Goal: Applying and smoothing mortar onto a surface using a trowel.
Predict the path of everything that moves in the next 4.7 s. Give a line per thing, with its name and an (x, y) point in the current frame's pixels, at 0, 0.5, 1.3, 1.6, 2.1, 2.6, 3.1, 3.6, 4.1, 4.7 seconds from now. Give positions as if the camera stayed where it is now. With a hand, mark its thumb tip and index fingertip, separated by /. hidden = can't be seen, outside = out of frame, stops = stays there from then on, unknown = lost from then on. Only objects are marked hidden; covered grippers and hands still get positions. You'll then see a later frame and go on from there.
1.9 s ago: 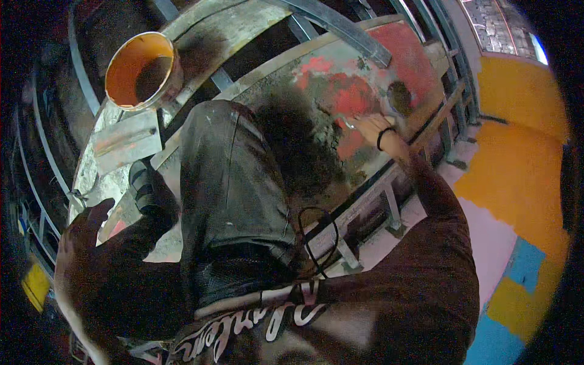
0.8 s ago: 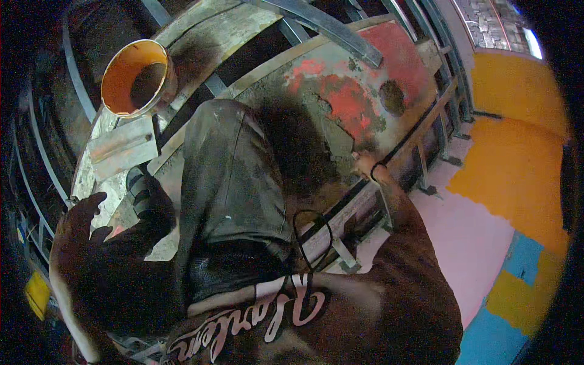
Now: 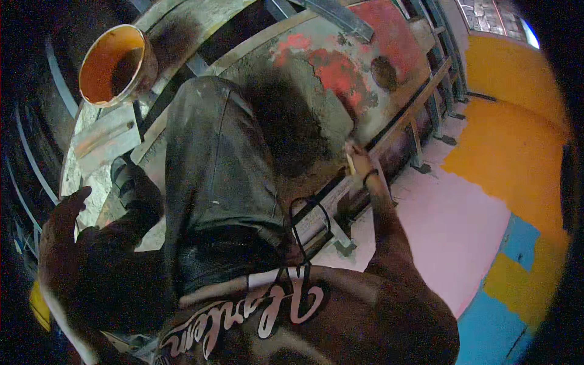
pointed trowel with pale handle: (339, 120) (297, 125) (371, 105) (312, 114) (316, 158) (320, 128) (291, 122) (241, 124) (259, 118) (264, 107)
left hand: (81, 231)/(81, 193) (86, 225)/(84, 186) (81, 223)/(81, 181) (69, 209)/(70, 171) (69, 215)/(67, 175) (71, 213)/(71, 171) (68, 217)/(65, 178) (67, 209)/(63, 178) (72, 227)/(67, 193) (74, 221)/(68, 191)
right hand: (345, 145)/(346, 154) (301, 138)/(302, 140) (346, 129)/(347, 129) (312, 125)/(307, 130) (309, 164)/(310, 162) (318, 152)/(328, 148) (296, 161)/(305, 149) (243, 148)/(247, 140) (254, 143)/(254, 136) (259, 125)/(263, 122)

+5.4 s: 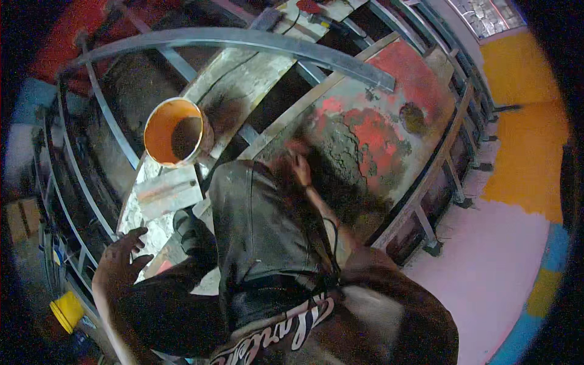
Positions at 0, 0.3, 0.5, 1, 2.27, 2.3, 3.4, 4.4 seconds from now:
pointed trowel with pale handle: (296, 143) (311, 157) (319, 192) (322, 246) (392, 163) (398, 161) (347, 176) (361, 163)
left hand: (147, 260)/(142, 231) (143, 260)/(139, 231) (142, 254)/(140, 225) (134, 237)/(133, 212) (143, 233)/(148, 204) (145, 232)/(149, 202) (136, 240)/(139, 210) (138, 238)/(143, 208)
right hand: (290, 159)/(293, 158) (302, 174)/(306, 172) (329, 219)/(329, 212) (329, 273)/(324, 276) (375, 190)/(387, 185) (379, 188)/(390, 183) (351, 188)/(354, 188) (360, 186)/(359, 183)

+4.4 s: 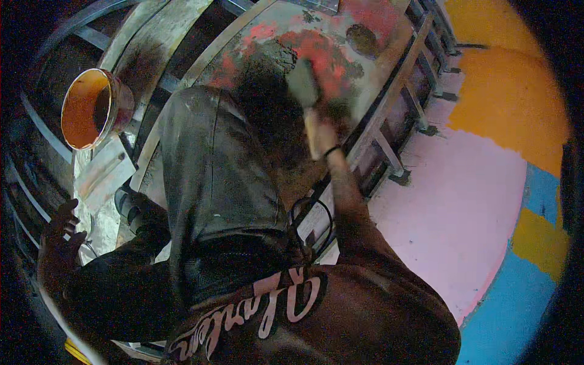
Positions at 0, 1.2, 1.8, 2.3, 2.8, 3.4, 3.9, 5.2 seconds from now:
pointed trowel with pale handle: (305, 89) (357, 92) (330, 102) (331, 64) (310, 85) (299, 117) (302, 91) (307, 172)
left hand: (79, 242)/(74, 206) (81, 236)/(79, 198) (83, 234)/(78, 199) (86, 239)/(75, 203) (90, 268)/(77, 235) (85, 245)/(77, 212) (80, 247)/(72, 212) (88, 253)/(81, 216)
right hand: (306, 116)/(306, 112) (338, 133)/(337, 130) (324, 125)/(328, 119) (324, 90)/(322, 82) (316, 109)/(315, 120) (312, 127)/(306, 140) (299, 116)/(295, 125) (305, 187)/(305, 187)

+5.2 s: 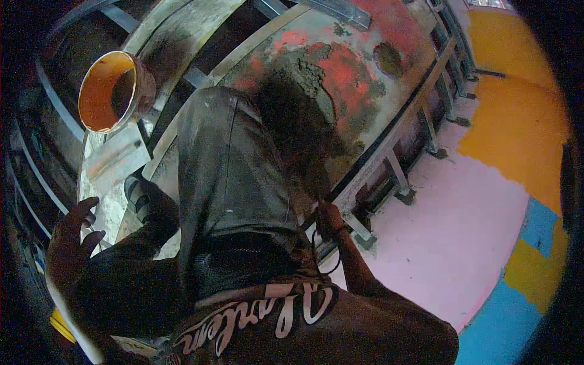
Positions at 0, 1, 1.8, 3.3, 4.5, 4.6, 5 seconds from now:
pointed trowel with pale handle: (318, 181) (398, 107) (291, 196) (349, 77) (351, 95) (374, 90) (392, 87)
left hand: (96, 239)/(93, 201) (85, 231)/(84, 193) (85, 242)/(80, 214) (84, 229)/(78, 192) (84, 231)/(78, 194) (82, 226)/(77, 187) (81, 223)/(80, 187)
right hand: (314, 196)/(313, 195) (365, 134)/(363, 136) (283, 220)/(284, 223) (359, 107)/(344, 119) (336, 129)/(338, 125) (345, 131)/(356, 129) (366, 116)/(357, 114)

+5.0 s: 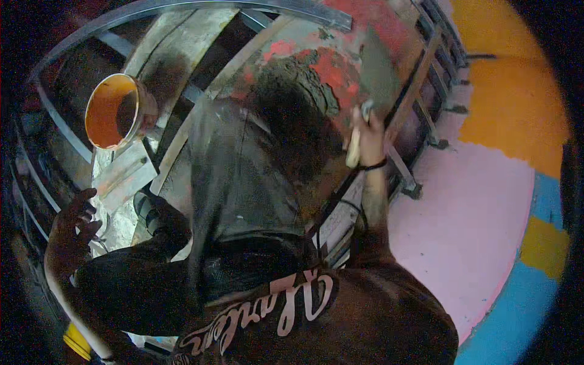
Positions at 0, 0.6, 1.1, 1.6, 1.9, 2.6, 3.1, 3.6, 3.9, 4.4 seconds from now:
pointed trowel with pale handle: (378, 78) (303, 182) (311, 94) (356, 105) (378, 72) (305, 134) (361, 82) (371, 73) (304, 129) (315, 92)
left hand: (91, 231)/(90, 198) (91, 228)/(88, 198) (98, 232)/(93, 198) (94, 221)/(91, 188) (94, 211)/(94, 181) (98, 238)/(91, 208) (97, 224)/(89, 195) (87, 224)/(85, 197) (88, 222)/(88, 193) (94, 237)/(89, 207)
right hand: (356, 110)/(349, 110) (308, 210)/(308, 217) (307, 117)/(301, 126) (338, 133)/(351, 127) (383, 104)/(357, 100) (307, 149)/(304, 155) (343, 120)/(341, 121) (369, 99)/(351, 102) (297, 148)/(293, 159) (303, 108)/(304, 119)

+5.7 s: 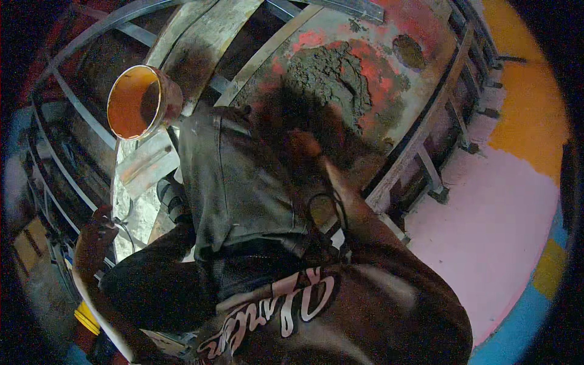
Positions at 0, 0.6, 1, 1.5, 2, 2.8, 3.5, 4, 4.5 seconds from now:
pointed trowel with pale handle: (292, 113) (242, 122) (302, 137) (330, 134) (309, 164) (344, 140) (331, 143) (335, 124) (328, 127)
left hand: (114, 232)/(107, 211) (111, 243)/(105, 217) (115, 243)/(110, 217) (110, 227)/(108, 202) (113, 235)/(106, 206) (107, 223)/(103, 196) (110, 229)/(103, 200) (118, 233)/(111, 201) (115, 216)/(114, 185)
right hand: (284, 142)/(282, 144) (262, 141)/(259, 141) (302, 159)/(296, 159) (334, 153)/(327, 151) (319, 165)/(315, 165) (356, 154)/(359, 157) (337, 160)/(340, 160) (346, 136)/(354, 138) (327, 137)/(334, 128)

